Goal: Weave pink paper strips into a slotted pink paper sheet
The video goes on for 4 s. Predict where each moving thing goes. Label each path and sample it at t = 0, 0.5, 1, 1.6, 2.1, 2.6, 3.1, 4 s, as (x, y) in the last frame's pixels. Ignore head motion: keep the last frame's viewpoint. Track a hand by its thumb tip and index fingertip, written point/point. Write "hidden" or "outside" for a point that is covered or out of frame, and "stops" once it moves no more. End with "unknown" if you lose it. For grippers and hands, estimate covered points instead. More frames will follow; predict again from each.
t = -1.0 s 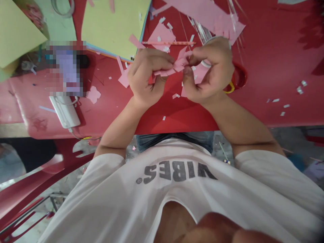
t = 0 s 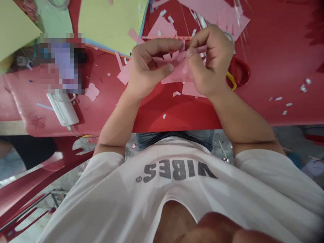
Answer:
pink paper strip: (196, 51) (195, 48) (195, 51) (195, 52) (195, 51) (194, 50) (198, 48) (186, 46)
left hand: (172, 78)/(174, 45) (176, 75)/(180, 44) (177, 71)/(182, 44) (174, 74)/(181, 42) (174, 77)/(181, 43) (173, 81)/(178, 35) (174, 50)/(163, 64) (170, 50)/(168, 49)
right hand: (190, 51)/(189, 56) (185, 51)/(188, 58) (183, 51)/(187, 59) (187, 54)/(190, 60) (185, 56)/(190, 61) (179, 55)/(182, 60) (185, 45)/(189, 57) (180, 54)/(181, 53)

